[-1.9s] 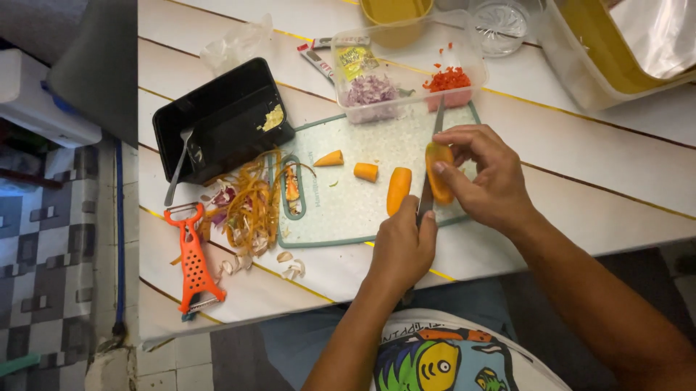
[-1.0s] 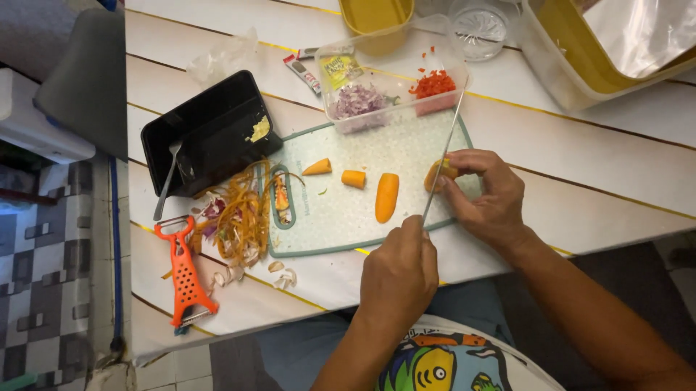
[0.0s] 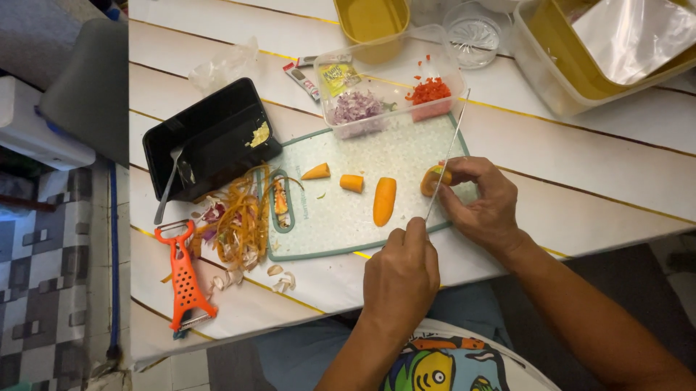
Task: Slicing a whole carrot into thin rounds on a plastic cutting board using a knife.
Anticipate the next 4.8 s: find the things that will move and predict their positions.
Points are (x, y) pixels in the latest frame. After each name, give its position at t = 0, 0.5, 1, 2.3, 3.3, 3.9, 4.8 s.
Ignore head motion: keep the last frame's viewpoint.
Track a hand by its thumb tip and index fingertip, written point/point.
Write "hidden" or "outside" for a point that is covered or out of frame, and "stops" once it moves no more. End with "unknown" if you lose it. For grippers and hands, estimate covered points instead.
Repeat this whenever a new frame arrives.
kitchen knife: (434, 197) (434, 196) (433, 198) (430, 193) (426, 195) (425, 192) (409, 211)
thick carrot piece: (435, 180) (434, 180) (434, 179) (435, 175) (435, 175) (435, 175) (413, 182)
left hand: (421, 241)/(420, 237) (420, 240)/(420, 240) (424, 242)/(420, 240) (414, 245)/(415, 241) (410, 250)/(410, 246) (410, 246)/(411, 239) (405, 235)/(406, 236)
right hand: (437, 183)/(450, 164) (436, 182)/(448, 166) (441, 184)/(448, 164) (397, 87)/(423, 115) (391, 110)/(422, 119) (405, 112)/(423, 134) (429, 182)/(422, 169)

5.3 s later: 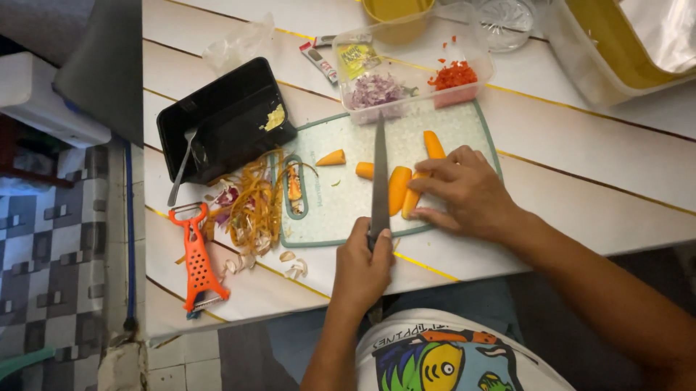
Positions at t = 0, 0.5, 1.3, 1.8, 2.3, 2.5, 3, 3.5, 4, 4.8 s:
kitchen knife: (380, 209) (368, 216) (365, 218) (371, 219) (384, 211) (374, 210) (374, 205) (398, 197) (403, 203) (396, 202)
lengthwise carrot half: (412, 197) (403, 198) (401, 160) stops
tapered peeled carrot section: (398, 190) (392, 192) (389, 208) (397, 232) (411, 182) (401, 176) stops
left hand: (384, 234)/(386, 235) (370, 241)/(371, 244) (365, 244)/(369, 247) (376, 247)/(375, 250) (386, 239)/(387, 241) (379, 239)/(378, 236) (375, 240)/(376, 235) (390, 239)/(390, 234) (398, 250)/(393, 251) (394, 246)/(390, 246)
right hand: (417, 199)/(418, 182) (402, 200)/(393, 183) (396, 231)/(394, 199) (408, 246)/(403, 229) (411, 188)/(407, 175) (403, 181)/(398, 168) (403, 180)/(401, 159) (408, 187)/(413, 170) (411, 189)/(418, 174) (407, 186)/(411, 174)

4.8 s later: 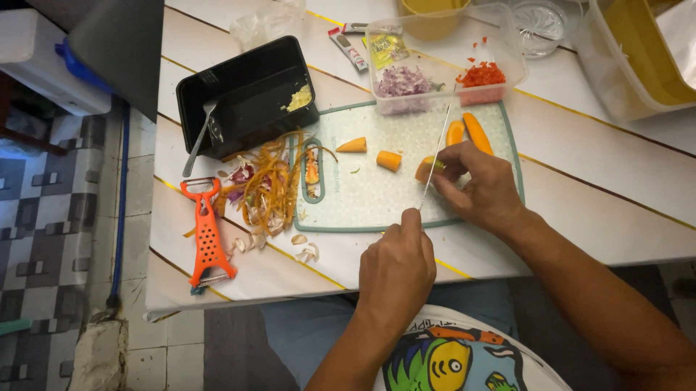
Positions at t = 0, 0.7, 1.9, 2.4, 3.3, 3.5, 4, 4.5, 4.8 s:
kitchen knife: (425, 190) (425, 187) (428, 191) (421, 205) (405, 204) (403, 203) (412, 185) (423, 186) (426, 187)
tapered peeled carrot section: (430, 169) (427, 169) (430, 175) (425, 192) (422, 188) (422, 189) (427, 179) stops
left hand: (418, 233)/(415, 233) (417, 232)/(414, 233) (412, 245)/(415, 244) (408, 251)/(411, 244) (403, 237)/(402, 241) (400, 236)/(400, 243) (405, 223)/(407, 228) (414, 225)/(414, 225) (415, 229)/(416, 228)
right hand: (434, 176)/(441, 164) (432, 176)/(439, 164) (459, 123)/(481, 147) (433, 129)/(444, 162) (425, 212)/(419, 157) (423, 210)/(417, 161) (433, 189)/(437, 161) stops

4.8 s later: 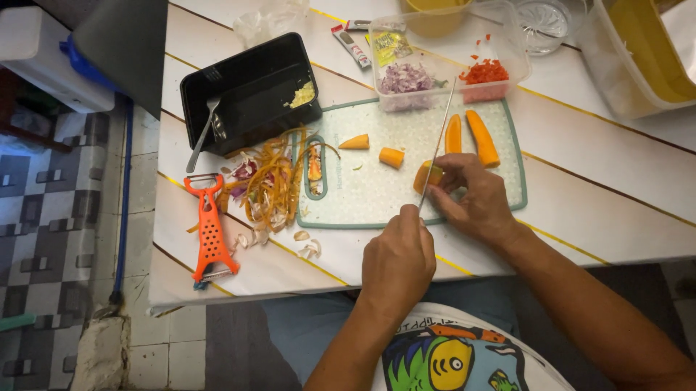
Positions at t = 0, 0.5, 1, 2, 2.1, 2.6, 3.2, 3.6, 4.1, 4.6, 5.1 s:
kitchen knife: (426, 182) (418, 194) (416, 190) (417, 186) (420, 197) (423, 188) (418, 192) (421, 187) (426, 193) (419, 196) (419, 202)
tapered peeled carrot section: (428, 177) (423, 181) (418, 179) (419, 172) (422, 184) (421, 176) (418, 176) (421, 175) (426, 178) (422, 185) (425, 191)
left hand: (415, 224)/(416, 223) (411, 241)/(410, 242) (404, 242)/(405, 238) (405, 242)/(409, 232) (407, 246)/(411, 236) (409, 244)/(412, 236) (407, 249)/(411, 239) (409, 244)/(413, 236) (413, 249)/(416, 241) (409, 244)/(410, 237) (413, 243)/(412, 243)
right hand: (430, 187)/(440, 160) (422, 190)/(434, 172) (423, 189)/(428, 175) (427, 183)/(429, 172) (429, 186)/(430, 174) (430, 182)/(434, 162) (425, 178)/(428, 165) (430, 183)/(435, 162) (433, 139)/(410, 162) (465, 150)/(441, 142) (434, 202)/(434, 164)

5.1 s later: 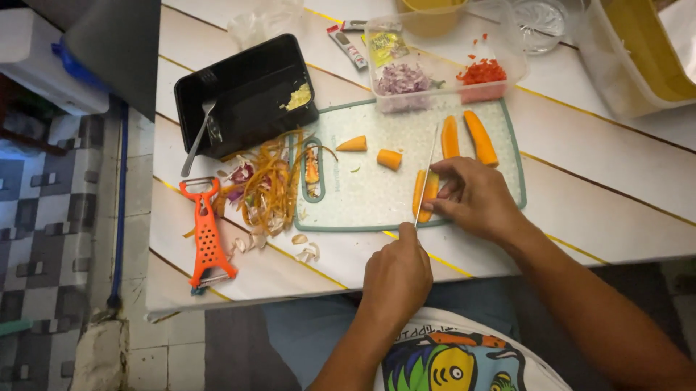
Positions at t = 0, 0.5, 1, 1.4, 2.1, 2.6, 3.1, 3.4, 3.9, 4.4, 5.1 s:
kitchen knife: (420, 205) (415, 198) (412, 195) (412, 201) (412, 201) (408, 201) (401, 220) (369, 228) (350, 224) (348, 222) (329, 226)
lengthwise carrot half: (450, 139) (450, 139) (450, 139) (450, 139) (450, 139) (450, 139) (438, 130) (443, 130) (441, 127) (432, 141) (432, 141)
tapered peeled carrot section: (425, 194) (414, 183) (410, 188) (408, 191) (408, 192) (413, 195) (431, 166) (425, 145) (421, 151) (417, 158) (417, 158)
thin carrot slice: hidden hidden hidden hidden hidden (403, 167) (403, 167) (404, 138) (408, 143) (413, 148) (413, 148)
short cylindrical carrot chunk: (389, 160) (389, 160) (389, 160) (389, 160) (389, 160) (389, 160) (389, 160) (389, 160) (389, 160) (394, 181) hidden
left hand: (414, 248)/(413, 247) (413, 243)/(409, 243) (404, 249)/(403, 243) (405, 253)/(404, 245) (403, 255)/(404, 245) (401, 247)/(400, 241) (395, 262)/(390, 265) (371, 261)/(365, 266) (354, 255)/(349, 260) (354, 254)/(347, 260) (337, 254)/(337, 265)
right hand: (435, 205)/(434, 167) (429, 188)/(426, 175) (425, 193)/(421, 182) (422, 193)/(419, 181) (417, 191)/(417, 186) (417, 193)/(420, 186) (440, 171)/(438, 143) (393, 181)/(403, 153) (396, 164)/(387, 142) (399, 184)/(376, 170) (371, 154)/(357, 131)

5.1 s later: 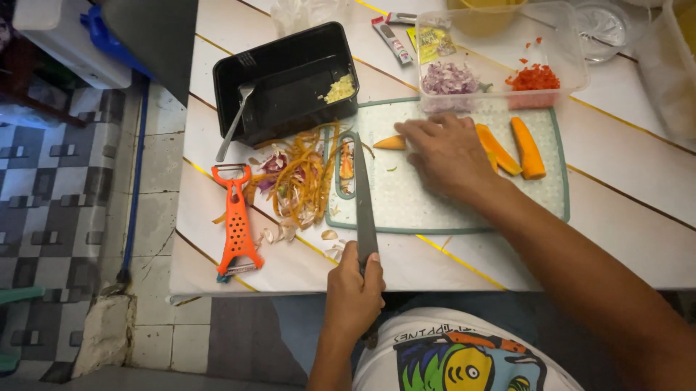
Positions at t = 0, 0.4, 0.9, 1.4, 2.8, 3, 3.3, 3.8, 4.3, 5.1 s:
kitchen knife: (367, 226) (366, 227) (367, 227) (396, 218) (418, 206) (419, 205) (419, 208) (418, 212) (417, 210) (390, 221)
short cylindrical carrot chunk: hidden hidden (434, 160) (426, 181) (419, 181) stops
left hand: (374, 256)/(372, 268) (372, 255)/(373, 268) (373, 256)/(372, 268) (396, 251)/(391, 256) (398, 263)/(407, 253) (400, 265)/(408, 252) (402, 264)/(408, 251) (406, 257)/(411, 252) (409, 252)/(409, 249) (392, 250)/(387, 258)
right hand: (412, 155)/(400, 130) (421, 169)/(415, 130) (423, 172)/(430, 156) (425, 196)/(433, 174) (469, 116)/(473, 144) (412, 108)/(432, 144) (394, 112)/(418, 147) (391, 129)/(409, 156) (405, 129)/(411, 155) (431, 173)/(430, 162)

